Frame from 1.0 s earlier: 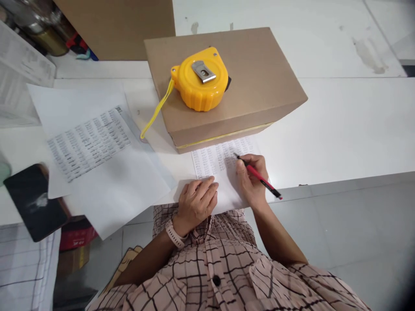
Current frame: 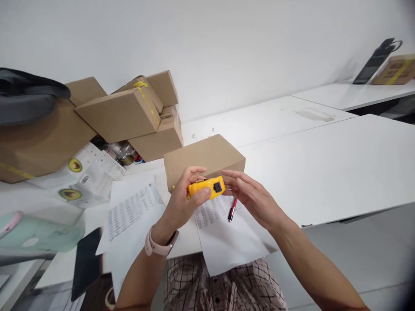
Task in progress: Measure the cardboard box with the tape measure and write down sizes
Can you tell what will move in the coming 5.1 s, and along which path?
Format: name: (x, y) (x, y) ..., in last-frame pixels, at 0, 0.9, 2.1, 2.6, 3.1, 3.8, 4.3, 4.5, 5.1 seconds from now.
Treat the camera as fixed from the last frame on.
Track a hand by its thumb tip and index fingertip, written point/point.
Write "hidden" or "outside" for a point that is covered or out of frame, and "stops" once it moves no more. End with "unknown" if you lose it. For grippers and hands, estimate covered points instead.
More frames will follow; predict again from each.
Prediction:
yellow tape measure: (207, 187) (145, 177) (211, 210) (217, 216) (171, 220) (216, 227) (232, 232) (232, 232) (158, 233)
cardboard box with yellow tape: (204, 162) (204, 162) (204, 162) (204, 162) (198, 173) (197, 162) (196, 164) (196, 165) (198, 168)
left hand: (208, 189)/(204, 174) (141, 169)/(146, 172) (207, 201)/(218, 196) (213, 209)/(222, 203) (175, 217)/(166, 206) (224, 234)/(219, 210) (241, 237)/(230, 215) (242, 239)/(230, 215) (163, 237)/(146, 221)
right hand: (236, 179)/(222, 175) (220, 146)/(222, 148) (192, 141)/(196, 144) (186, 142)/(193, 146) (228, 146)/(225, 145) (213, 129)/(207, 123) (210, 132)/(199, 134) (211, 133)/(199, 134) (208, 140)/(212, 133)

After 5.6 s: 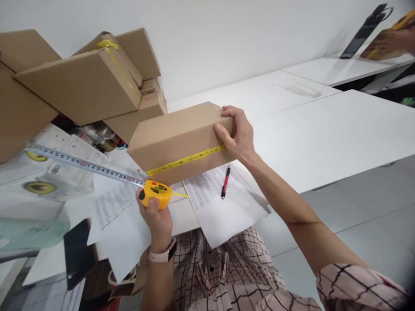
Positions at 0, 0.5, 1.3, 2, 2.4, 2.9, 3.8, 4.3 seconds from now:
yellow tape measure: (156, 194) (179, 210) (150, 188) (176, 135) (192, 127) (208, 118) stops
red and black pen: (226, 181) (226, 181) (226, 181) (226, 182) (231, 179) (254, 180) (234, 174) (234, 174)
cardboard box with yellow tape: (185, 143) (212, 130) stops
left hand: (157, 195)/(149, 186) (192, 214)/(175, 192) (175, 197)/(128, 170) (192, 156)/(184, 132) (201, 150)/(199, 125) (224, 142)/(225, 119) (225, 184)/(232, 169) (224, 184)/(232, 168)
right hand: (217, 126)/(219, 113) (233, 123)/(225, 121) (232, 168)/(229, 166) (226, 180)/(227, 181) (243, 181)/(233, 178) (255, 172)/(257, 178) (227, 180)/(236, 186) (228, 180)/(236, 187)

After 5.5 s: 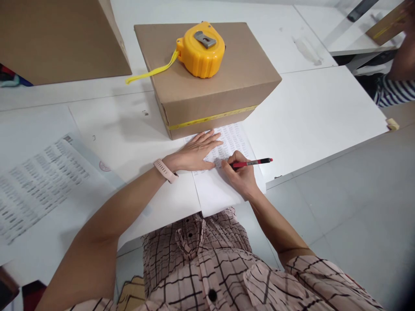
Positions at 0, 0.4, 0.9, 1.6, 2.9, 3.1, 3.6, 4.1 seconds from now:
yellow tape measure: (203, 50) (203, 50) (203, 50) (203, 50) (193, 52) (237, 160) (211, 198) (22, 46)
red and black pen: (248, 162) (248, 163) (249, 162) (261, 163) (248, 158) stops
left hand: (212, 164)/(222, 144) (212, 164)/(222, 144) (212, 165)/(223, 145) (212, 165)/(222, 143) (224, 68)/(200, 43) (270, 180)/(256, 149) (232, 218)/(215, 179) outside/(29, 37)
right hand: (222, 162)/(231, 169) (222, 161)/(231, 168) (223, 160)/(232, 167) (254, 153)/(251, 147) (262, 148)/(253, 139) (281, 156)/(264, 150) (238, 188)/(226, 190) (301, 22)/(301, 42)

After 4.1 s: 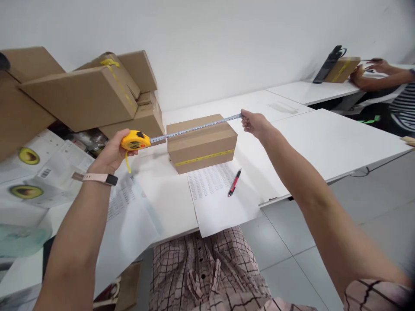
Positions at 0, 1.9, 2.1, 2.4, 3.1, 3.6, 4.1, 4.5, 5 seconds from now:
yellow tape measure: (136, 141) (216, 169) (216, 168) (177, 173) (164, 141) (208, 172) (216, 177) (221, 179) (221, 180)
cardboard box with yellow tape: (201, 143) (201, 143) (201, 143) (201, 143) (197, 132) (195, 127) stops
left hand: (131, 131)/(139, 138) (213, 158)/(221, 160) (213, 158)/(220, 162) (184, 172)/(174, 160) (166, 134)/(166, 132) (213, 170)/(209, 163) (222, 178)/(217, 170) (227, 181)/(220, 170) (227, 182)/(221, 170)
right hand: (239, 111)/(243, 117) (202, 116)/(201, 120) (194, 107)/(201, 113) (225, 97)/(223, 109) (210, 98)/(212, 109) (204, 92)/(204, 98) (195, 95)/(205, 106) stops

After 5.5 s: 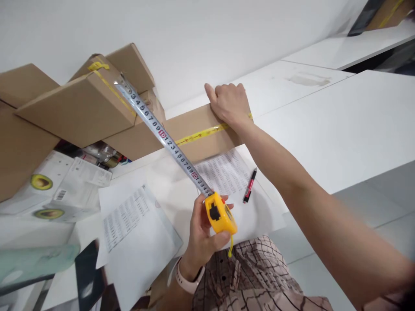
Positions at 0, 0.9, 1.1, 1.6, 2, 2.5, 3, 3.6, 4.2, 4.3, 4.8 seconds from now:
yellow tape measure: (220, 216) (219, 254) (180, 224) (183, 138) stops
red and black pen: (250, 186) (250, 186) (249, 189) (256, 187) (280, 198) (257, 196) (254, 192) stops
cardboard box with yellow tape: (204, 134) (205, 142) stops
left hand: (231, 232)/(212, 195) (226, 275)/(198, 228) (196, 246)/(153, 218) (189, 147)/(182, 128) (226, 190)/(233, 175) (224, 195)/(233, 175) stops
right hand: (207, 88)/(211, 103) (239, 208)/(238, 208) (243, 183)/(246, 182) (257, 182)/(249, 180) (264, 191)/(271, 191) (228, 191)/(234, 194) (228, 190)/(238, 197) stops

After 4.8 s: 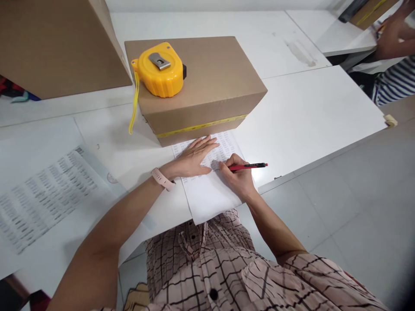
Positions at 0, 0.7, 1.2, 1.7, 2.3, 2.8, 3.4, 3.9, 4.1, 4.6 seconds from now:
yellow tape measure: (161, 70) (161, 70) (161, 70) (162, 67) (197, 144) (20, 83) (89, 72) (87, 68) (87, 69) (81, 61)
red and black pen: (244, 167) (254, 168) (239, 161) stops
left hand: (207, 168)/(221, 147) (208, 169)/(220, 147) (213, 166)/(224, 151) (186, 84)/(152, 26) (222, 149)/(192, 106) outside (72, 37)/(75, 40) (75, 37)/(76, 43) (73, 36)/(76, 43) (80, 34)/(70, 34)
right hand: (220, 162)/(229, 172) (229, 159)/(235, 167) (254, 157)/(244, 146) (262, 155)/(256, 147) (287, 114)/(272, 113) (239, 56)/(247, 57) (234, 59)/(233, 56) (235, 53)/(234, 57) (235, 54)/(237, 60) (234, 62)/(242, 62)

